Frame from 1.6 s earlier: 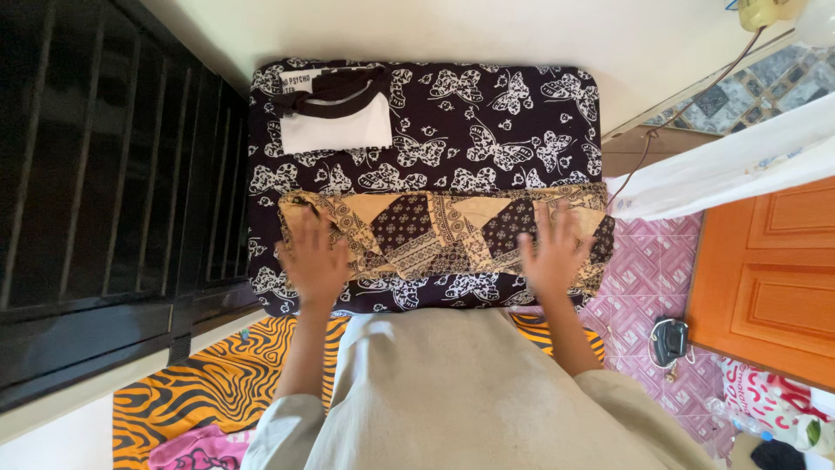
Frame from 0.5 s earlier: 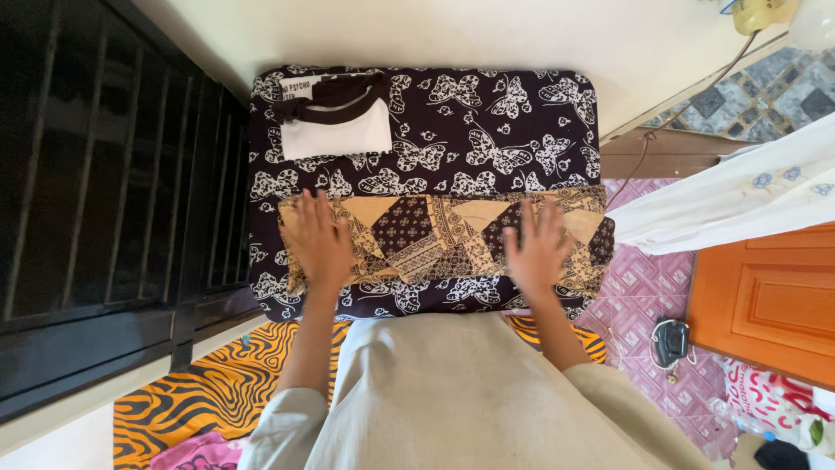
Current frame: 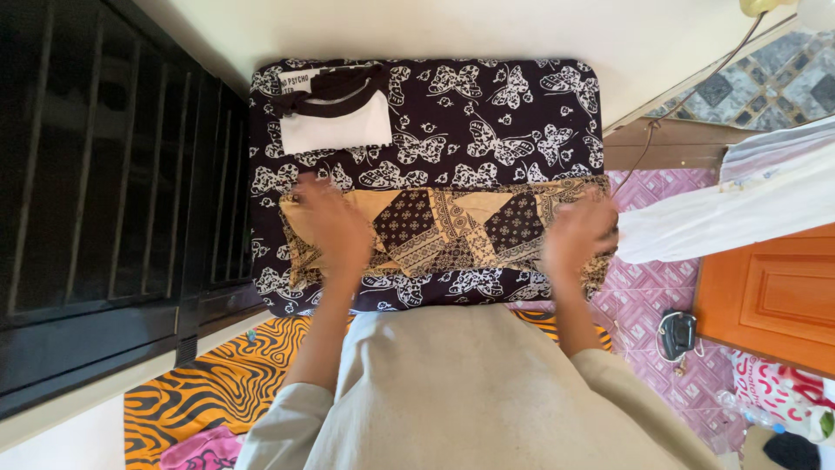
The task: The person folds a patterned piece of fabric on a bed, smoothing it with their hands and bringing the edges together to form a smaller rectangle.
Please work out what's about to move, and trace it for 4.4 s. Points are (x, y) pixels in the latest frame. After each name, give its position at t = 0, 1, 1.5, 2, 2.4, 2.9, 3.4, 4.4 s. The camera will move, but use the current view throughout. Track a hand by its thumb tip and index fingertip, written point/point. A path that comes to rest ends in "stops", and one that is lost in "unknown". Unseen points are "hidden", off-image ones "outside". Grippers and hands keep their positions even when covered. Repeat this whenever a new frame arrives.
left hand: (353, 204)/(301, 182) (309, 220)/(295, 186) (432, 244)/(432, 209) (324, 223)/(304, 194) (390, 243)/(389, 227) (427, 236)/(409, 204) (331, 212)/(318, 188) (328, 213)/(314, 193)
right hand: (565, 208)/(582, 184) (602, 222)/(611, 214) (438, 239)/(435, 204) (547, 231)/(570, 205) (579, 217)/(608, 203) (500, 243)/(506, 210) (616, 220)/(608, 229) (662, 194)/(662, 198)

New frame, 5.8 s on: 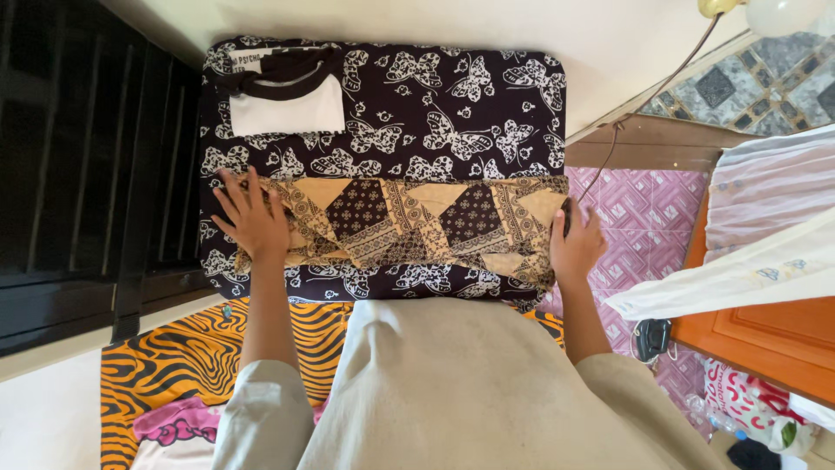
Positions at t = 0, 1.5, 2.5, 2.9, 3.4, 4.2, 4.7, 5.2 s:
left hand: (273, 190)/(250, 169) (383, 226)/(377, 201) (427, 243)/(421, 205) (428, 246)/(420, 208) (431, 242)/(424, 204) (383, 210)/(375, 176) (250, 186)/(236, 162) (373, 232)/(369, 199)
right hand: (557, 214)/(572, 199) (457, 220)/(475, 191) (523, 225)/(546, 202) (428, 245)/(425, 209) (541, 202)/(561, 181) (460, 223)/(460, 192) (456, 218)/(456, 190) (380, 229)/(385, 196)

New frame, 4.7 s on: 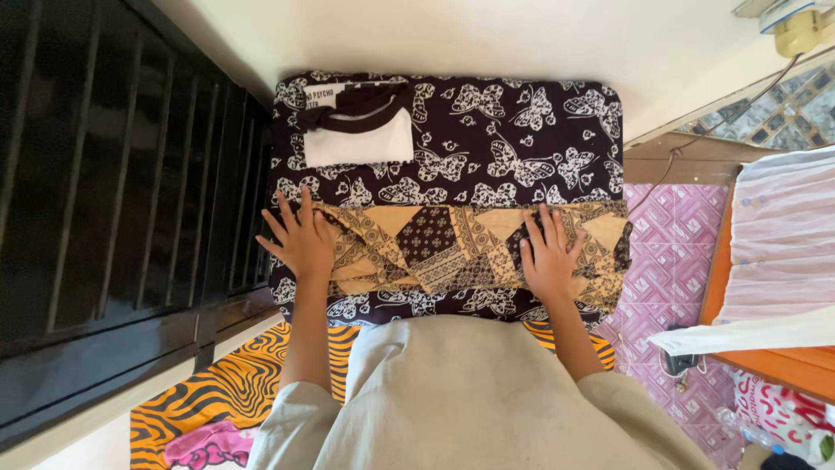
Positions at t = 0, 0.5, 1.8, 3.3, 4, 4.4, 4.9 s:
left hand: (319, 213)/(304, 188) (441, 257)/(438, 224) (445, 267)/(450, 232) (336, 226)/(324, 196) (428, 263)/(426, 227) (378, 254)/(365, 221) (351, 255)/(342, 233)
right hand: (523, 241)/(523, 214) (447, 253)/(453, 221) (533, 256)/(548, 229) (524, 233)/(550, 204) (428, 263)/(431, 228) (509, 257)/(524, 233) (509, 249)/(524, 228)

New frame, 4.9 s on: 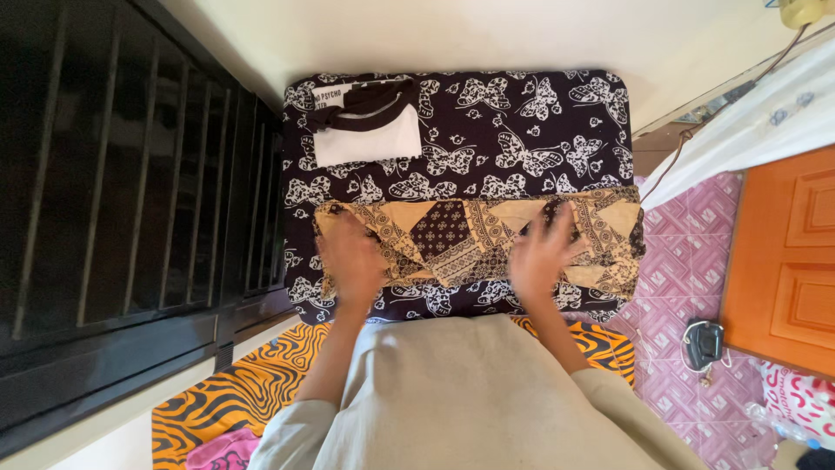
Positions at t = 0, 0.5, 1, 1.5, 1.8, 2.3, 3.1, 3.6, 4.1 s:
left hand: (367, 246)/(358, 224) (434, 252)/(427, 219) (356, 238)/(330, 213) (375, 230)/(352, 201) (346, 231)/(321, 203) (451, 257)/(440, 219) (451, 241)/(447, 207) (366, 219)/(348, 189) (488, 257)/(484, 218)
right hand: (524, 237)/(539, 215) (472, 239)/(479, 208) (464, 231)/(474, 201) (486, 235)/(499, 206) (564, 225)/(584, 200) (461, 254)/(467, 220) (466, 242)/(472, 209) (609, 219)/(631, 195) (513, 238)/(524, 216)

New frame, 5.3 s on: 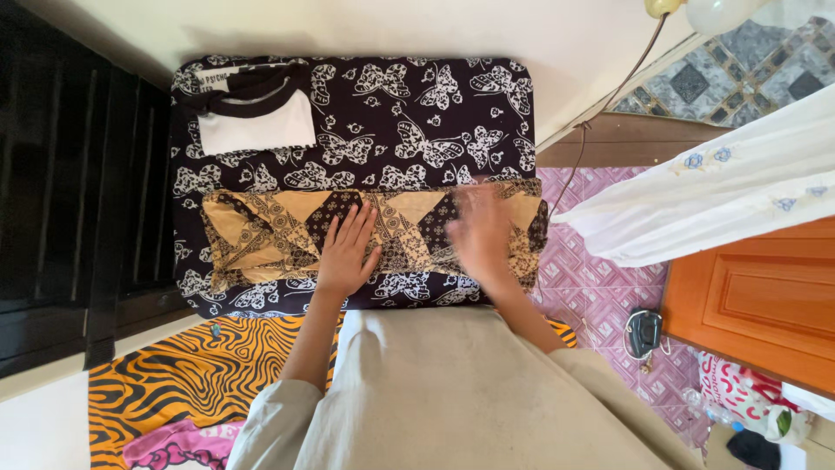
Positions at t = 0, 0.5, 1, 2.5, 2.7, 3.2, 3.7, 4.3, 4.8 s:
left hand: (378, 246)/(373, 209) (379, 248)/(374, 210) (378, 246)/(372, 209) (380, 244)/(374, 206) (379, 245)/(374, 207) (381, 246)/(375, 208) (381, 244)/(375, 206) (371, 236)/(372, 209) (448, 241)/(456, 208)
right hand: (456, 227)/(463, 208) (494, 203)/(516, 178) (531, 202)/(545, 195) (426, 271)/(416, 240) (446, 250)/(444, 219) (540, 216)/(536, 215) (420, 257)/(413, 223) (537, 207)/(545, 200) (456, 226)/(468, 192)

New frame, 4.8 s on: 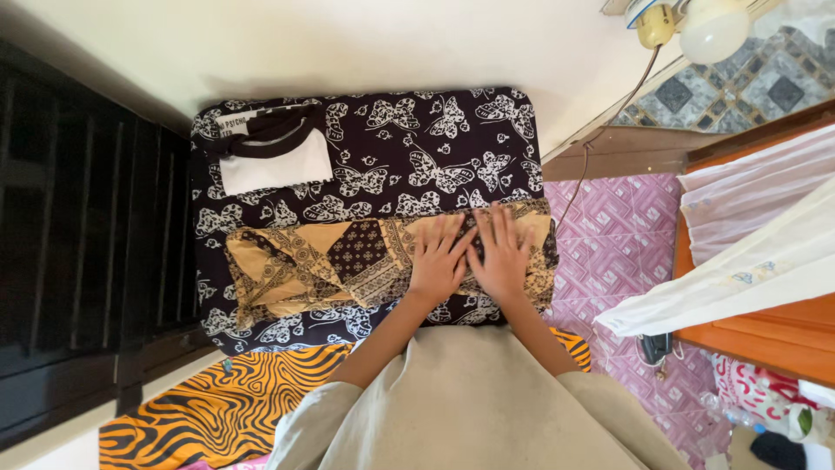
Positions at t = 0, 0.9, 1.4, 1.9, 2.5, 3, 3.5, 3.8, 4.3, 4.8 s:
left hand: (463, 259)/(469, 226) (269, 233)/(241, 211) (373, 252)/(373, 224) (272, 248)/(237, 227) (365, 263)/(364, 238) (297, 262)/(274, 234) (265, 263)/(238, 251) (376, 256)/(376, 229) (278, 240)/(251, 216) (320, 244)/(304, 223)
right hand: (469, 243)/(479, 210) (477, 236)/(491, 207) (381, 261)/(377, 230) (465, 237)/(484, 206) (383, 259)/(388, 221) (408, 257)/(412, 224) (453, 240)/(470, 214) (380, 249)/(379, 216) (455, 235)/(471, 204) (450, 235)/(461, 208)

